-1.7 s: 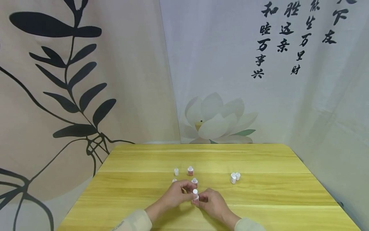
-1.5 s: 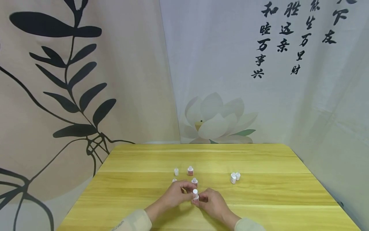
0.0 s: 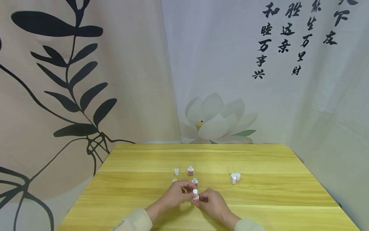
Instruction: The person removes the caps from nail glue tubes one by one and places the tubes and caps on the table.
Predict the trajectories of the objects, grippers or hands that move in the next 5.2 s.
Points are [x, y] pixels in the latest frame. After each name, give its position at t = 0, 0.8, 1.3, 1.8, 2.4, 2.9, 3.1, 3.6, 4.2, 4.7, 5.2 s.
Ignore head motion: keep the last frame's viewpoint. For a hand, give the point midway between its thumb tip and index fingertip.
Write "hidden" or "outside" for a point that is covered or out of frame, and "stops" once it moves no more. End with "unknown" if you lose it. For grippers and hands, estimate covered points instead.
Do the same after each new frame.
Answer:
white nail glue cap with brush: [195, 192] [195, 192] [195, 192] [196, 192] [196, 192] [195, 192] [195, 192] [195, 188] [192, 186] [189, 187] [186, 188]
left hand: [193, 193] [193, 194] [193, 193] [194, 193] [194, 194] [194, 194] [194, 194] [193, 190] [190, 187] [186, 187] [184, 189]

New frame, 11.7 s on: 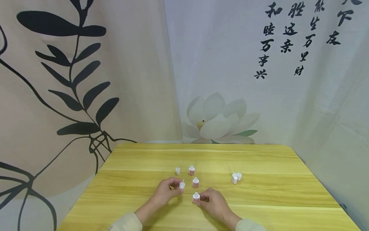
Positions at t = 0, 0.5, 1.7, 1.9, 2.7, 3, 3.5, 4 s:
white nail glue cap with brush: [182, 186] [181, 187] [175, 189] [175, 190] [175, 193] [175, 194] stops
left hand: [180, 187] [179, 188] [173, 190] [173, 191] [173, 194] [173, 196] stops

